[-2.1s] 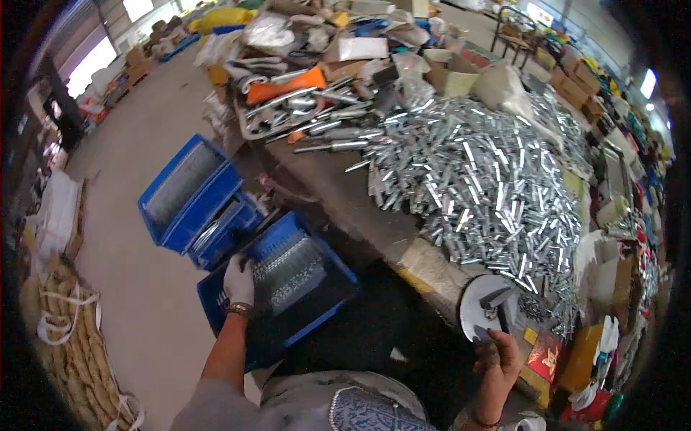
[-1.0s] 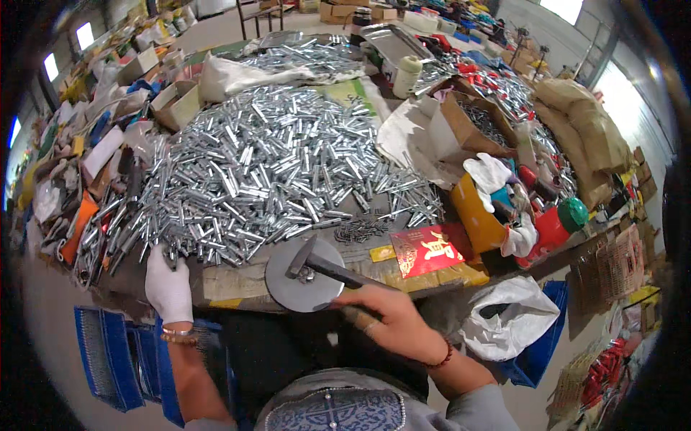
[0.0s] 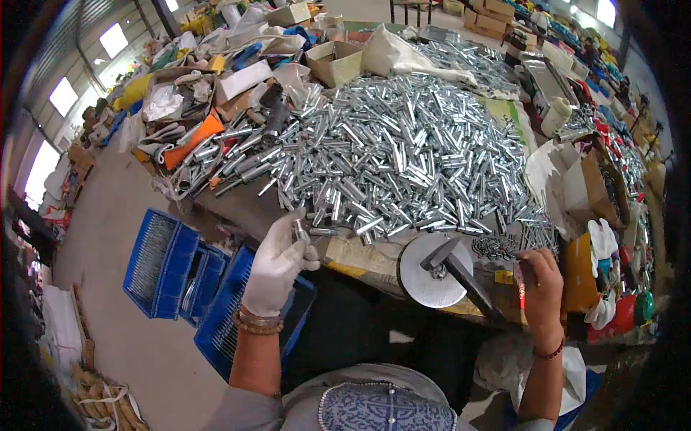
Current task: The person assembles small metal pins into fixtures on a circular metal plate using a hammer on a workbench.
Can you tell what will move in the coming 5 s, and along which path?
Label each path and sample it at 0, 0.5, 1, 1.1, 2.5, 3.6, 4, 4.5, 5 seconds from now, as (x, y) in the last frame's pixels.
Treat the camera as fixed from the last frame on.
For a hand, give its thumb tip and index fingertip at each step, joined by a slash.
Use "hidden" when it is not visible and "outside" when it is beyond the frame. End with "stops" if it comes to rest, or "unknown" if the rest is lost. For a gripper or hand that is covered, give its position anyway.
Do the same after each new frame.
chrome socket tube: (300, 232) (373, 260) (415, 287) stops
thin steel rod: (520, 282) (480, 287) (433, 291) (432, 291) (445, 294) (429, 296) (437, 295) stops
left hand: (302, 239)/(305, 218) (382, 270)/(383, 259) (409, 292)/(412, 283) (411, 291)/(414, 282) (405, 293)/(409, 285) (412, 293)/(415, 288) (402, 290)/(412, 283) (409, 293)/(412, 286) (410, 293)/(408, 287)
right hand: (527, 274)/(524, 251) (462, 309)/(445, 286) (449, 307)/(446, 292) (447, 308)/(444, 292) (505, 267)/(505, 254) (440, 301)/(435, 259) (436, 298)/(422, 264) (445, 309)/(450, 264) (476, 321)/(474, 278)

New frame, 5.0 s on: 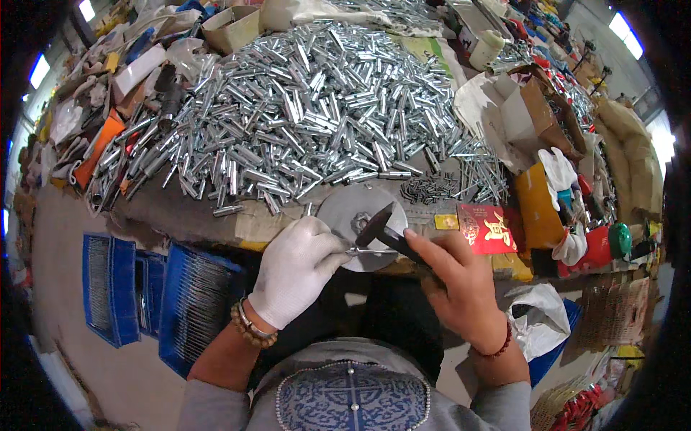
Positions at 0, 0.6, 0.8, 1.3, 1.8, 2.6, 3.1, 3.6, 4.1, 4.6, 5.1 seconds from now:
dark-handled hammer: (399, 242) (395, 247) (379, 250) (392, 216) (409, 223) stops
chrome socket tube: (348, 251) (347, 252) (343, 252) (350, 252) (344, 251) (340, 252) (338, 272) (333, 289) (335, 281) (344, 283) (346, 277)
thin steel rod: (376, 252) (370, 252) (374, 252) (384, 252) (377, 254) (350, 268) (352, 285) (345, 302) (347, 295) (394, 270) (390, 270)
left hand: (340, 259)/(336, 252) (338, 259)/(337, 251) (337, 260)/(332, 252) (337, 262)/(354, 247) (334, 261)/(339, 250) (327, 254)/(339, 245) (328, 277)/(335, 266) (327, 296)/(333, 285) (329, 288)/(333, 278) (338, 287)/(340, 277) (340, 285)/(344, 272)
right hand: (425, 278)/(409, 231) (427, 284)/(401, 246) (422, 286)/(393, 248) (429, 241)/(408, 210) (411, 264)/(403, 251) (363, 291)/(352, 263) (366, 307)/(352, 278) (357, 322)/(348, 293) (358, 312)/(350, 289) (409, 264)/(413, 257) (395, 272)/(407, 263)

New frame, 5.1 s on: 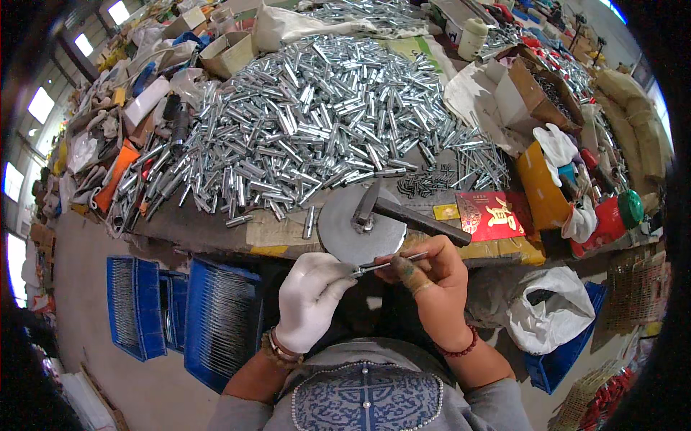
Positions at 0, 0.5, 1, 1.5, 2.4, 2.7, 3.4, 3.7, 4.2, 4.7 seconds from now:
dark-handled hammer: (405, 215) (405, 215) (392, 209) (398, 233) (385, 219) stops
chrome socket tube: (352, 274) (344, 259) (345, 250) (346, 250) (349, 253) (347, 252) (310, 256) (232, 316) hidden hidden
thin steel rod: (391, 263) (383, 251) (375, 245) (377, 245) (373, 250) (372, 273) (333, 301) (259, 332) hidden hidden
left hand: (347, 282)/(348, 269) (340, 266)/(339, 254) (341, 256)/(340, 248) (337, 258)/(335, 249) (338, 260)/(337, 250) (337, 257)/(336, 244) (316, 277)/(299, 246) (239, 321)/(230, 316) (216, 327)/(212, 328) (264, 248)/(257, 235)
right hand: (396, 264)/(407, 254) (391, 247)/(398, 243) (416, 241)/(404, 217) (432, 263)/(407, 230) (422, 246)/(400, 219) (396, 285)/(391, 270) (389, 290)/(386, 261) (419, 239)/(415, 216) (419, 241)/(416, 219) (398, 270)/(387, 251)

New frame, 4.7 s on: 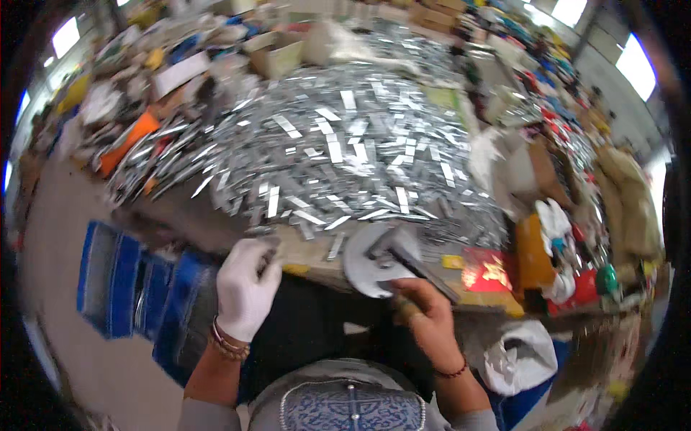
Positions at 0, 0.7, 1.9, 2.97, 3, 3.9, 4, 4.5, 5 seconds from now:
chrome socket tube: (336, 247) (313, 243) (352, 277) (351, 279) (352, 279) (358, 278) stops
left hand: (276, 262)/(271, 249) (319, 255)/(319, 217) (352, 283)/(350, 275) (343, 281)/(351, 274) (344, 281)/(351, 274) (352, 282)/(356, 273) stops
right hand: (398, 303)/(391, 285) (478, 248)/(474, 235) (402, 296)/(399, 284) (446, 267)/(449, 250) (454, 262)/(457, 245) (391, 279)/(393, 246) (390, 284)/(387, 241) (384, 289)/(366, 242) (387, 288)/(374, 273)

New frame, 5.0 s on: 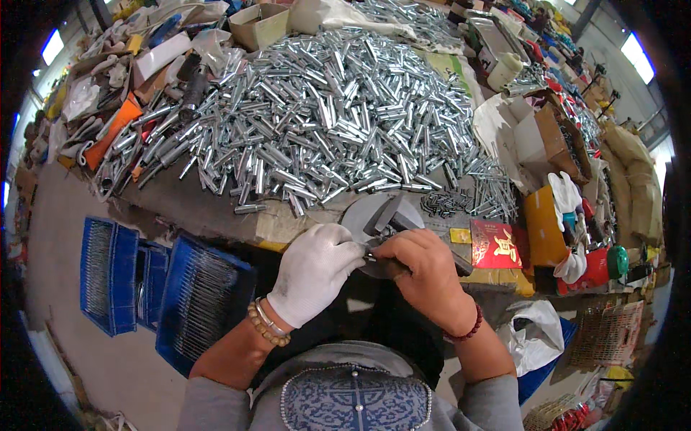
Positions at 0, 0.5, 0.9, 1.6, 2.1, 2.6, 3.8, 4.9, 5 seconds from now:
dark-handled hammer: (404, 223) (404, 223) (404, 223) (404, 223) (404, 223) (426, 239) (413, 234) stops
chrome socket tube: (366, 256) (366, 256) (368, 257) (366, 257) (360, 254) (364, 256) (364, 261) (210, 298) (198, 316)
thin steel rod: hidden hidden hidden hidden hidden (397, 258) (388, 268) (237, 318) (220, 331)
left hand: (357, 262)/(356, 252) (358, 262)/(357, 254) (358, 262)/(357, 253) (354, 260)/(358, 250) (349, 258)/(357, 249) (354, 260)/(356, 250) (352, 265)/(356, 253) (219, 304)/(206, 295) (205, 319)/(192, 313)
right hand: (393, 266)/(380, 251) (384, 268)/(375, 242) (387, 268)/(377, 230) (388, 264)/(376, 228) (385, 269)/(367, 231) (433, 265)/(431, 227) (411, 286)/(407, 265) (425, 262)/(420, 235) (425, 257)/(422, 233)

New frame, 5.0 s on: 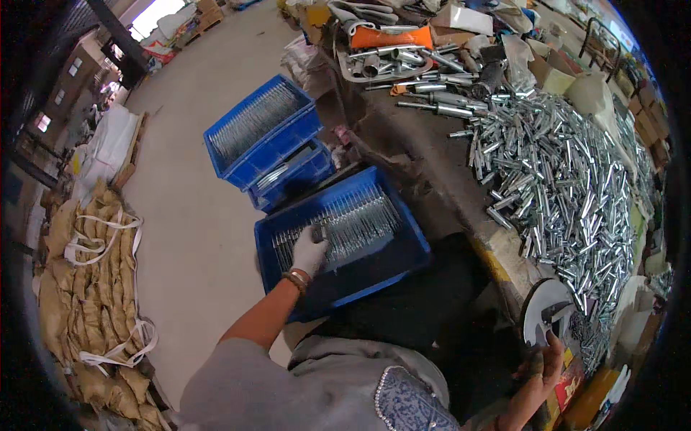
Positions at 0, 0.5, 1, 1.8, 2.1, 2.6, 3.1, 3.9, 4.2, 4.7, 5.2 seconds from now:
chrome socket tube: (499, 218) (499, 218) (500, 222) (520, 275) (531, 316) (533, 317) (537, 323) (531, 323) stops
thin steel rod: hidden hidden hidden hidden (584, 343) (547, 341) (531, 332) (527, 326) (531, 337) (532, 338) (529, 333)
left hand: (327, 241)/(317, 225) (306, 223)/(298, 215) (490, 227)/(489, 215) (508, 278)/(516, 261) (517, 309)/(524, 302) (515, 313)/(523, 306) (520, 319)/(529, 315) (512, 316)/(520, 310) stops
right hand: (539, 353)/(551, 335) (536, 358)/(546, 342) (519, 366)/(528, 350) (581, 360)/(584, 357) (581, 364)/(582, 358) (545, 366)/(557, 346) (526, 355)/(537, 343) (524, 348)/(530, 339) (559, 357)/(574, 345) (571, 348)/(578, 338) (540, 341)/(556, 312)

